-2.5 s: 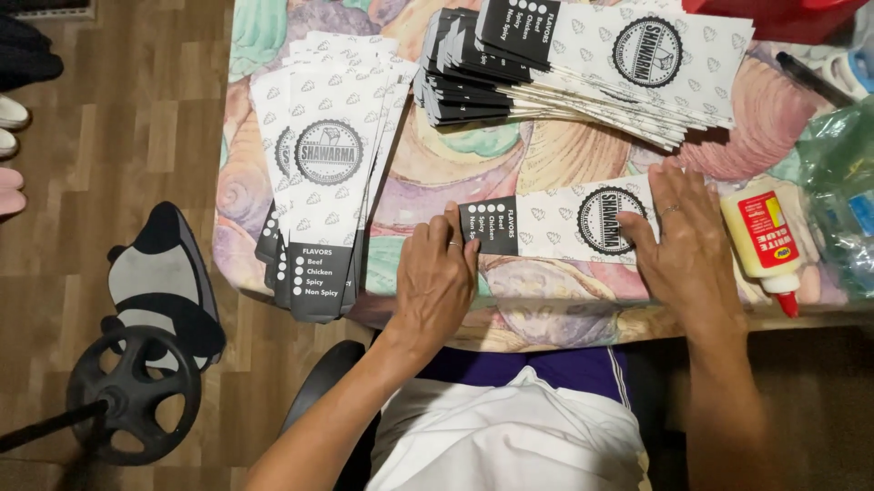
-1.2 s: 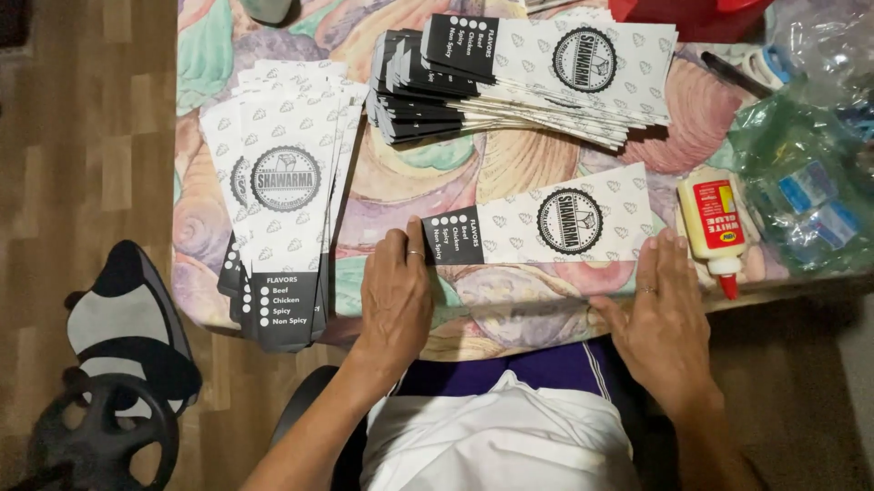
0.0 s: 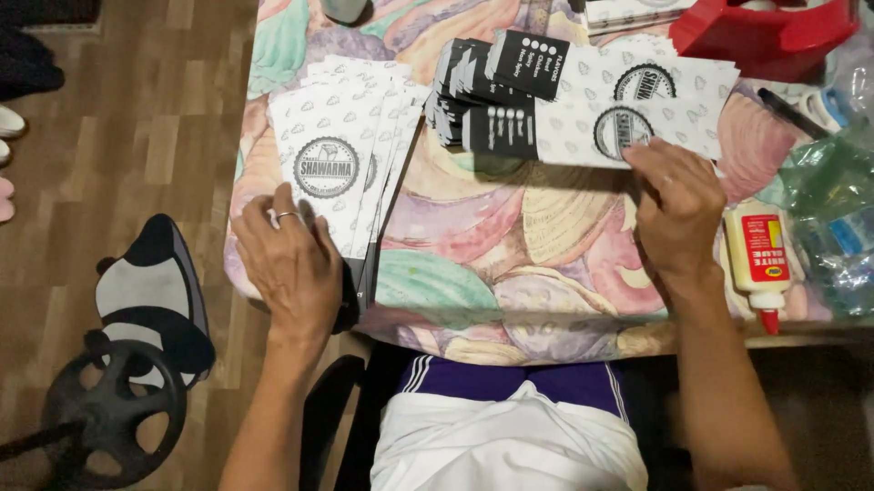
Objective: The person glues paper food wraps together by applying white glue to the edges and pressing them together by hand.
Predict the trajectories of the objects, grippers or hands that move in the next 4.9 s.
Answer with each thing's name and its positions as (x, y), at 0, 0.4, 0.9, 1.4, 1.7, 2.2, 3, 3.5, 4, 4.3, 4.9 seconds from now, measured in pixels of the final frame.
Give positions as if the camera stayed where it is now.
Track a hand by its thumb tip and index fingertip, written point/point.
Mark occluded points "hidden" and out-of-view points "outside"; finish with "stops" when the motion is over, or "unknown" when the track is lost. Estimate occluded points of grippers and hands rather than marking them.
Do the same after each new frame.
white glue bottle with red label: (761, 259) (761, 259) (778, 257) (797, 296) (698, 272) (798, 285) (580, 261) (595, 244) (752, 243) (752, 255) (752, 255)
black and white shawarma paper wrap: (595, 134) (571, 235) (572, 236) (576, 233) (577, 228) (583, 226) (576, 217) (579, 206) (574, 234) stops
left hand: (316, 218)/(289, 189) (502, 268)/(500, 240) (518, 269)/(521, 253) (515, 247)/(523, 254) (503, 236)/(515, 238) (522, 222)/(513, 228) (532, 206)/(517, 213) (535, 211)/(518, 214) (481, 271)/(495, 255) stops
right hand: (641, 165)/(626, 156) (677, 266)/(686, 247) (764, 274)/(806, 259) (781, 294)/(844, 287) (682, 274)/(727, 263) (788, 276)/(849, 275) (569, 269)/(603, 258) (594, 252)/(622, 237) (746, 248)/(776, 230) (639, 283)/(632, 271) (640, 274)/(635, 270)

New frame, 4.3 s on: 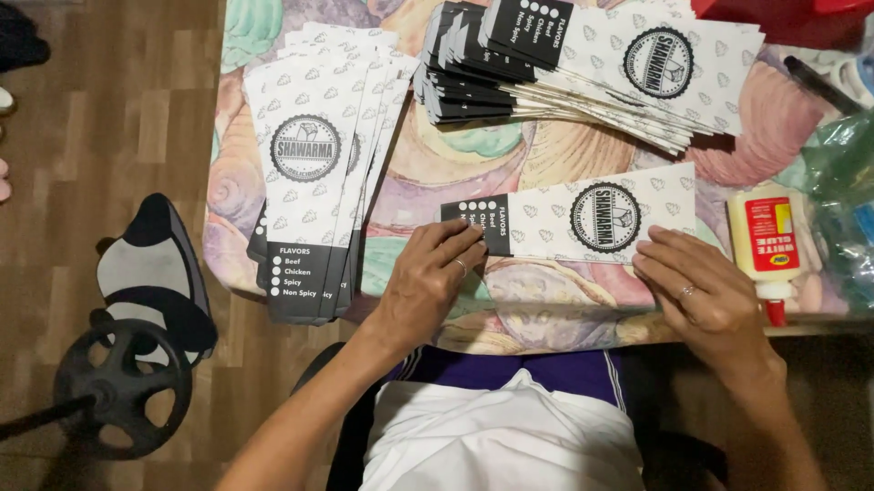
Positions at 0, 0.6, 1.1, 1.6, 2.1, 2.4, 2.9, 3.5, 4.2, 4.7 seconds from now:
left hand: (478, 263)/(484, 244) (478, 258)/(484, 243) (472, 252)/(484, 243) (513, 280)/(519, 249) (509, 278)/(514, 252) (513, 279)/(515, 254) (515, 263)/(506, 253) (505, 228)/(491, 218) (446, 242)/(435, 202) (537, 298)/(546, 234)
right hand: (642, 272)/(635, 260) (644, 263)/(639, 258) (647, 260)/(641, 256) (578, 282)/(581, 252) (640, 294)/(677, 253) (567, 261)/(565, 248) (558, 246)/(568, 189) (560, 252)/(570, 190) (601, 221)/(683, 156) (642, 242)/(693, 196)

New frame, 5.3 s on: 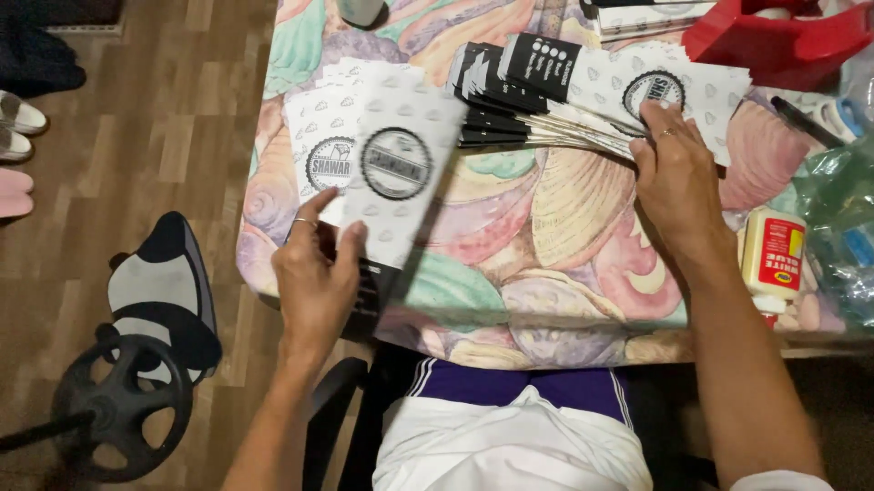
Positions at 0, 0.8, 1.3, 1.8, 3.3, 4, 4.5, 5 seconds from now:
white glue bottle with red label: (774, 259) (771, 259) (833, 287) (719, 277) (531, 264) (754, 258) stops
black and white shawarma paper wrap: (386, 195) (348, 198) stops
black and white shawarma paper wrap: (624, 86) (571, 242) (571, 241) (576, 236) (578, 205) (573, 240) (576, 239) (559, 261)
left hand: (355, 227)/(337, 193) (528, 274)/(528, 251) (510, 270)/(518, 257) (508, 245)/(510, 244) (504, 217)/(501, 229) (527, 258)/(532, 250) (540, 273)/(537, 246) (514, 326)/(549, 277)
right hand: (645, 145)/(645, 109) (754, 265)/(795, 241) (846, 281)/(861, 263) (713, 278)/(755, 271) (524, 277)/(554, 259) (761, 250)/(796, 223) (569, 324)/(614, 252) (575, 326)/(606, 265)

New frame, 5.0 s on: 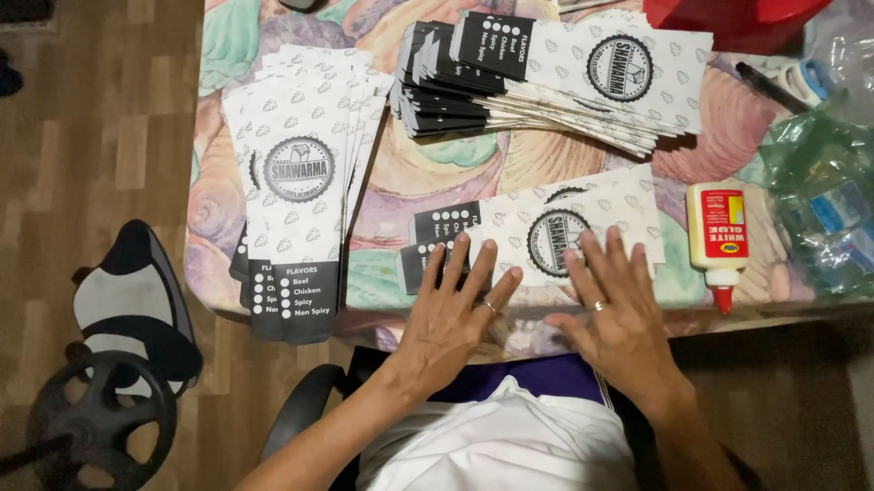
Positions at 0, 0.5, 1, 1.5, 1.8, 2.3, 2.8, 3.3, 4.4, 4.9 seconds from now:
white glue bottle with red label: (718, 236) (718, 236) (718, 236) (718, 236) (711, 238) (776, 255) (707, 255) (738, 258) (678, 232) (712, 235)
black and white shawarma paper wrap: (527, 250) (539, 309) (291, 179) (273, 195) stops
black and white shawarma paper wrap: (539, 207) (539, 207) (540, 227) (536, 226) (536, 228) (538, 227) (541, 224) (543, 218) (534, 226) (532, 231)
left hand: (488, 319)/(516, 268) (498, 329)/(497, 326) (237, 225)/(242, 238) (377, 237)/(363, 222) (501, 269)/(498, 232) (463, 235)/(473, 252) (484, 220)/(466, 234) (483, 213)/(469, 229) (499, 226)/(479, 231) (501, 258)/(497, 229)
right hand: (547, 316)/(572, 252) (547, 334)/(545, 324) (621, 273)/(619, 254) (737, 247)/(767, 222) (724, 258)/(753, 222) (782, 258)/(821, 243) (698, 254)/(740, 240) (722, 255)/(778, 246) (684, 234)/(704, 217) (688, 241)/(697, 215)

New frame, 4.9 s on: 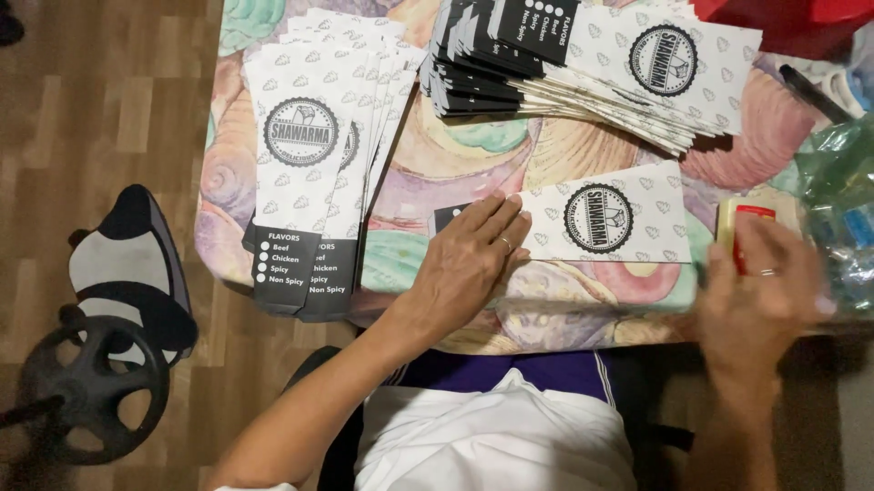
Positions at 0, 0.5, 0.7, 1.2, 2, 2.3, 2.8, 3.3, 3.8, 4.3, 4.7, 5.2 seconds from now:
black and white shawarma paper wrap: (567, 221) (567, 218) (566, 220) (565, 222) (568, 221) (565, 221) (566, 220) (564, 218) (553, 231) (443, 191) (290, 162) (291, 159)
black and white shawarma paper wrap: (631, 50) (631, 50) (631, 50) (631, 50) (631, 50) (631, 50) (631, 50) (631, 50) (631, 50) (631, 48) (587, 166) (558, 224)
left hand: (530, 247)/(527, 216) (522, 249)/(522, 211) (477, 245)/(471, 191) (528, 299)/(544, 246) (535, 319)/(523, 253) (544, 312)/(530, 237) (576, 295)/(540, 192) (562, 326)/(554, 215) (523, 299)/(537, 232) (389, 237)/(393, 220) (285, 195)/(235, 165) (508, 262)/(501, 232)
right hand: (721, 243)/(736, 216) (548, 306)/(577, 240) (598, 291)/(650, 228) (588, 298)/(631, 229) (543, 292)/(546, 213) (601, 218)/(632, 155) (602, 212)/(639, 157) (609, 212)/(657, 159) (612, 266)/(668, 210) (649, 105)/(658, 60) (624, 186)/(611, 174) (722, 250)/(784, 227)

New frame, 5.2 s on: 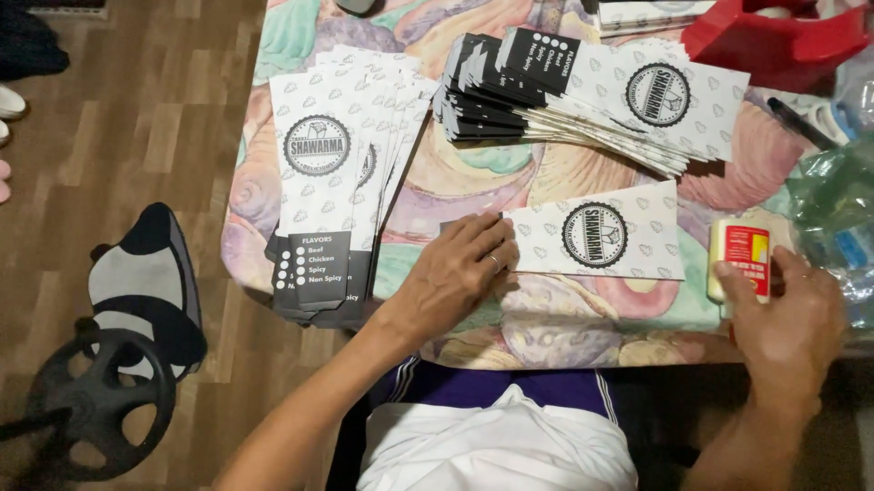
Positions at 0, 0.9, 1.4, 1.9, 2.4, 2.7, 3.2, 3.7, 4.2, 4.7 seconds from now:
white glue bottle with red label: (740, 266) (681, 275) (784, 286) (693, 277) (528, 263) (690, 251) (752, 257) (752, 265) stops
black and white shawarma paper wrap: (564, 239) (571, 228) (574, 229) (574, 225) (573, 215) (563, 229) (566, 236) stops
left hand: (517, 275)/(510, 246) (509, 227)/(493, 235) (511, 227)/(495, 232) (510, 218)/(495, 229) (511, 213)/(502, 221) (520, 227)/(498, 233) (533, 262)/(526, 242) (525, 269)/(528, 240) (496, 312)/(471, 244) (474, 280)/(478, 264)
right hand: (724, 269)/(782, 247) (674, 280)/(732, 272) (777, 280)/(840, 287) (689, 278)/(745, 280) (523, 270)/(564, 255) (694, 254)/(745, 237) (770, 252)/(807, 227) (556, 318)/(584, 257) (616, 312)/(660, 255) (619, 304)/(656, 252)

